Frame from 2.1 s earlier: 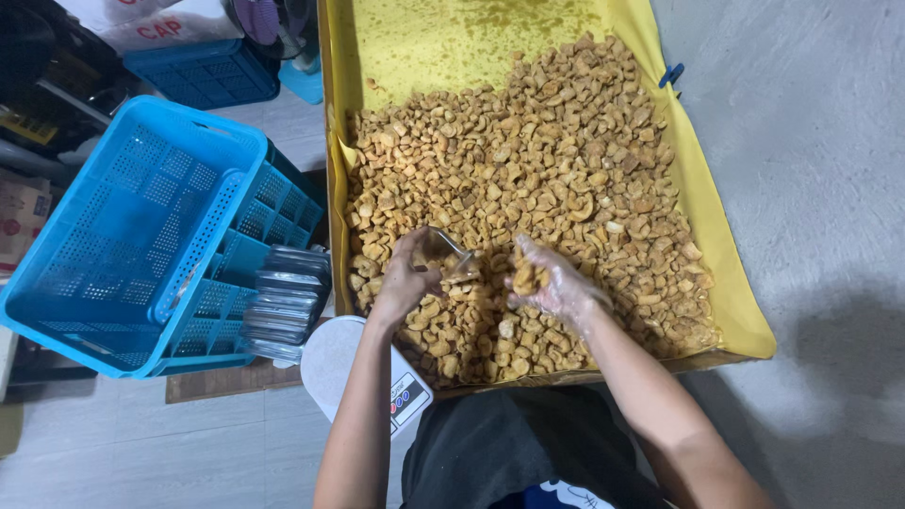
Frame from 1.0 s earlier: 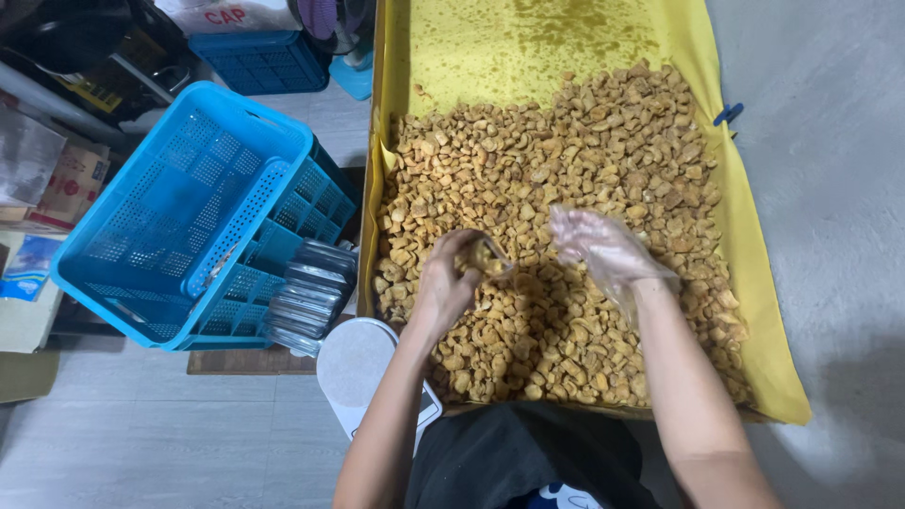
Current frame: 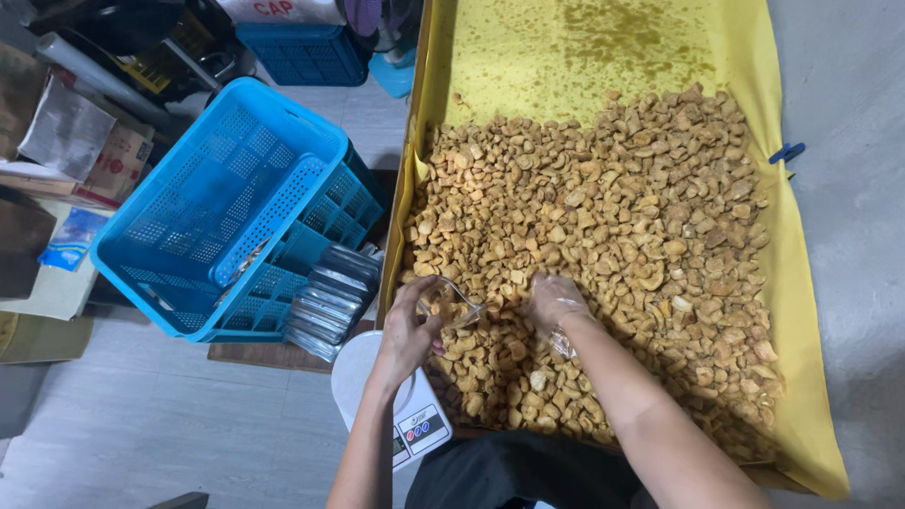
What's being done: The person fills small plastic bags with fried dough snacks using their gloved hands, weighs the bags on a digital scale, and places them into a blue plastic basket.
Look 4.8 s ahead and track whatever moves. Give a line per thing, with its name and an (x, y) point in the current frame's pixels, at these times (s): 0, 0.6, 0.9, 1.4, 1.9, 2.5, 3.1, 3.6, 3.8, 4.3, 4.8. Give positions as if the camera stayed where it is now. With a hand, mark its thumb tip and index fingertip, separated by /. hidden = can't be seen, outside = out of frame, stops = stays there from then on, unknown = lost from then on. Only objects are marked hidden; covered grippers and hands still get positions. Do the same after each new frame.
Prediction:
clear plastic pouch: (450, 307) (461, 303) (510, 298) (538, 299) (522, 295) (472, 301) (474, 303) (507, 304) (505, 307) (499, 315) (396, 332)
handful of fried dough snacks: hidden (543, 297) (564, 265) (535, 288) hidden hidden hidden hidden hidden hidden hidden
left hand: (436, 318)/(434, 279) (448, 318)/(442, 272) (503, 318)/(500, 272) (528, 306)/(523, 260) (515, 314)/(521, 275) (455, 306)/(457, 268) (456, 314)/(461, 272) (492, 314)/(494, 274) (490, 310)/(495, 270) (472, 312)/(480, 278) (359, 339)/(351, 298)
right hand: (550, 301)/(544, 292) (525, 296)/(531, 295) (597, 249)/(560, 236) (578, 259)/(562, 244) (519, 304)/(528, 254) (541, 357)/(542, 350) (546, 346)/(549, 351) (529, 286)/(507, 248) (554, 323)/(507, 276) (553, 281)/(526, 252) (498, 307)/(476, 281)

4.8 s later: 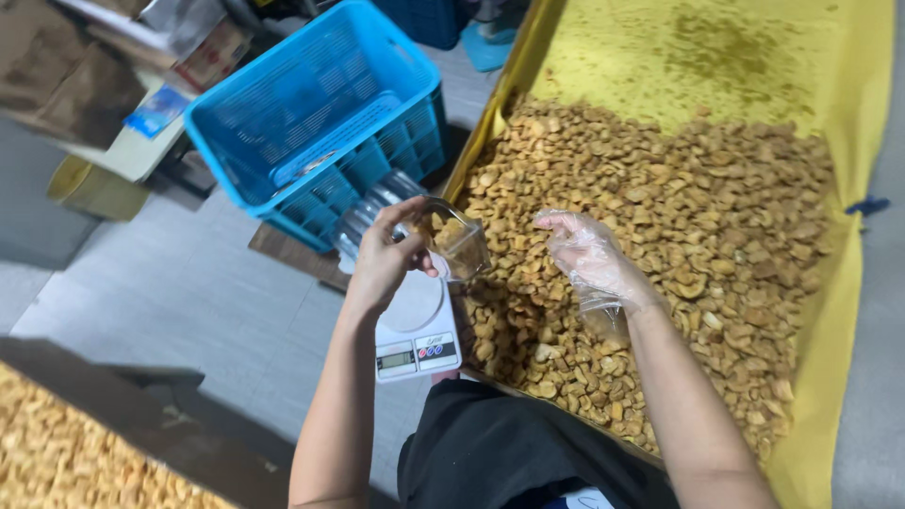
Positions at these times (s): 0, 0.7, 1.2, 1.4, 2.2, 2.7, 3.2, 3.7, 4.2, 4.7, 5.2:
clear plastic pouch: (455, 243) (381, 277) (379, 283) (384, 281) (483, 162) (547, 196) (554, 215) (606, 220) (574, 345) (518, 362) (511, 360)
left hand: (422, 237)/(424, 201) (359, 274)/(346, 251) (367, 309)/(314, 240) (382, 311)/(355, 249) (437, 97)/(415, 115) (540, 148)/(546, 133) (557, 161)/(565, 145) (612, 201)/(597, 195) (586, 286)/(566, 274) (529, 313)/(553, 279) (525, 285)/(513, 280)
right hand: (552, 253)/(539, 223) (498, 277)/(484, 257) (505, 269)/(492, 248) (503, 272)/(489, 250) (553, 223)/(525, 217) (596, 234)/(566, 219) (587, 252)/(562, 246) (620, 248)/(584, 228) (673, 301)/(621, 254) (550, 303)/(533, 262) (535, 299)/(530, 286)

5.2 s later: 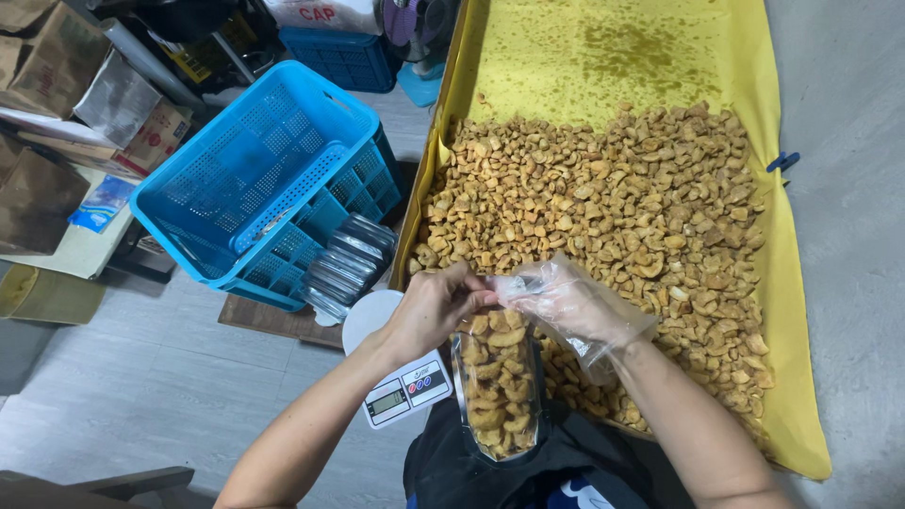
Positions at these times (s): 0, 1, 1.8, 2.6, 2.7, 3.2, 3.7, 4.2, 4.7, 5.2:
clear plastic pouch: (496, 372) (487, 368) (480, 370) (268, 253) (227, 201) (294, 183) (331, 223) (303, 208) stops
left hand: (494, 298)/(482, 295) (461, 299)/(464, 288) (421, 329)/(408, 319) (247, 229)/(264, 213) (221, 190)/(230, 163) (295, 184)/(297, 161) (330, 223)/(336, 213) (297, 238)/(298, 254) (341, 313)/(328, 302) (339, 301)/(340, 315)
right hand: (507, 309)/(499, 299) (509, 295)/(494, 280) (485, 296)/(482, 292) (273, 206)/(269, 205) (244, 160)/(232, 153) (293, 159)/(280, 155) (335, 216)/(337, 210) (361, 169)/(355, 156) (408, 262)/(408, 254) (478, 274)/(477, 268)

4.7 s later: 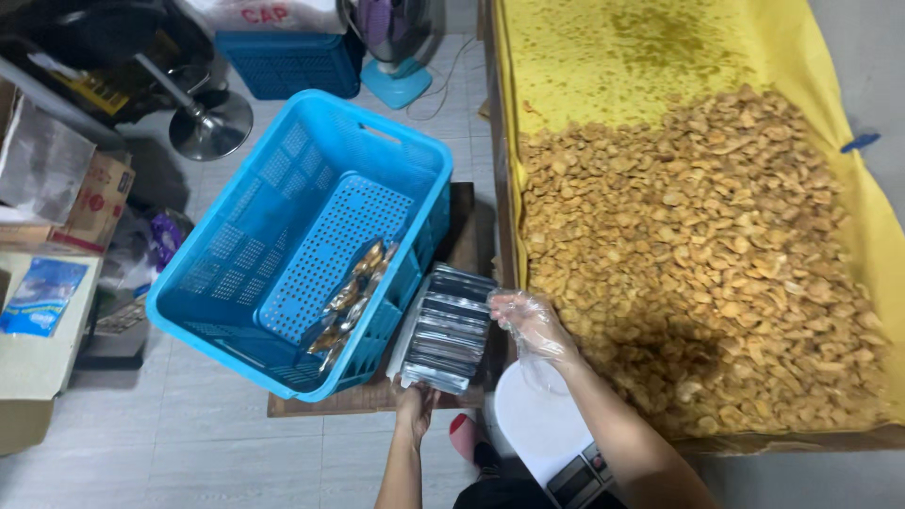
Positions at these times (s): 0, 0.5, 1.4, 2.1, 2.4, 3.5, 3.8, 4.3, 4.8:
clear plastic pouch: hidden (435, 369) (647, 333) (664, 285) (660, 295) (679, 271) (726, 279) (682, 288) (686, 276)
left hand: (425, 380)/(398, 367) (427, 369)/(428, 383) (655, 325)/(645, 325) (652, 309)/(654, 301) (651, 310)/(654, 300) (647, 323)/(612, 271) (584, 278)/(562, 269) (600, 283)/(593, 288) (597, 272)/(597, 275)
right hand: (504, 313)/(495, 302) (590, 314)/(577, 304) (679, 309)/(651, 313) (669, 302)/(666, 312) (669, 313)/(662, 317) (687, 297)/(674, 301) (782, 292)/(748, 272) (786, 295)/(758, 281) (788, 290)/(762, 293)

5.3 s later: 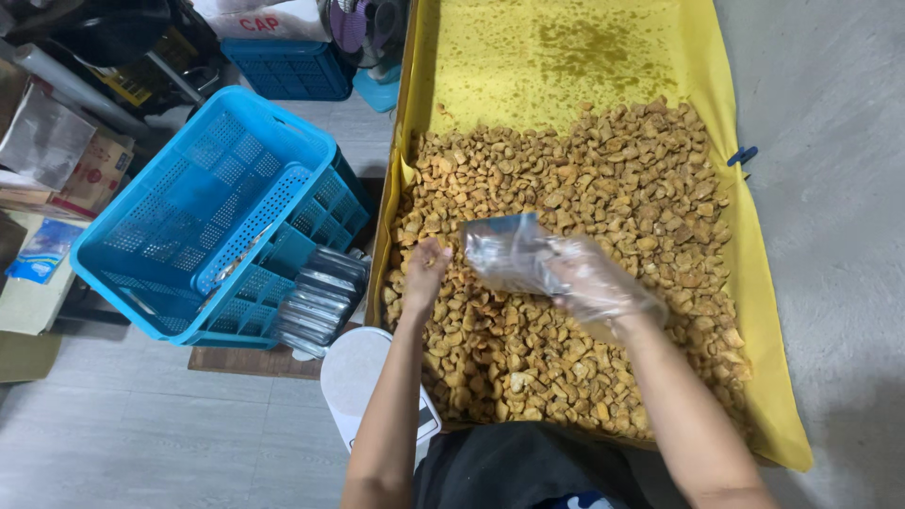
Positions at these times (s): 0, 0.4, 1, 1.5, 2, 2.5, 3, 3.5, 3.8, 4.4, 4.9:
clear plastic pouch: (512, 254) (481, 217) (467, 172) (461, 183) (441, 203) (440, 209) (428, 221) (440, 236) (438, 254) (449, 244) (427, 257)
left hand: (449, 246)/(439, 237) (457, 235)/(476, 212) (446, 193)/(448, 155) (439, 199)/(445, 161) (416, 221)/(414, 179) (405, 230)/(414, 195) (398, 241)/(404, 203) (401, 258)/(411, 217) (397, 277)/(409, 234) (407, 268)/(419, 228) (386, 282)/(397, 240)
right hand: (539, 261)/(530, 259) (488, 229)/(478, 208) (528, 122)/(532, 120) (498, 188)/(507, 175) (500, 277)/(510, 284) (473, 129)/(476, 128) (467, 227)/(457, 221) (510, 272)/(493, 265) (534, 151)/(538, 146) (513, 294)/(504, 289) (489, 183)/(483, 180)

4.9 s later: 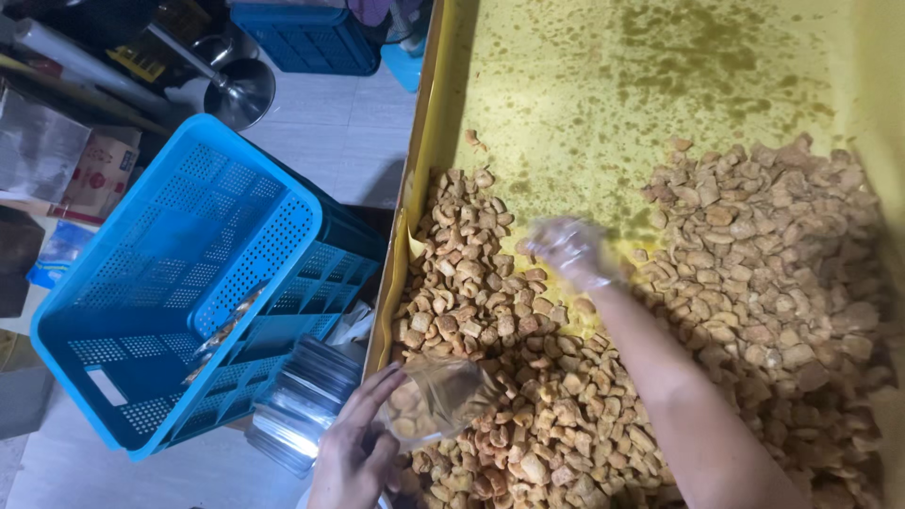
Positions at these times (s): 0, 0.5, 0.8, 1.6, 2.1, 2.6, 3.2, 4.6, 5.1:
clear plastic pouch: (437, 399) (412, 405) (424, 423) (413, 431) (420, 450) (405, 458) (400, 479) outside outside
left hand: (380, 441)/(398, 376) (356, 449)/(376, 391) (360, 453)/(370, 429) (359, 482)/(380, 403) outside/(371, 441) outside/(363, 439) outside/(359, 461) outside outside
right hand: (533, 247)/(527, 235) (497, 212)/(486, 199) (457, 157)/(469, 123) (474, 321)/(457, 306) (480, 225)/(471, 201) (506, 341)/(503, 313) (473, 352)/(456, 332) (569, 390)/(577, 347) outside/(551, 450)

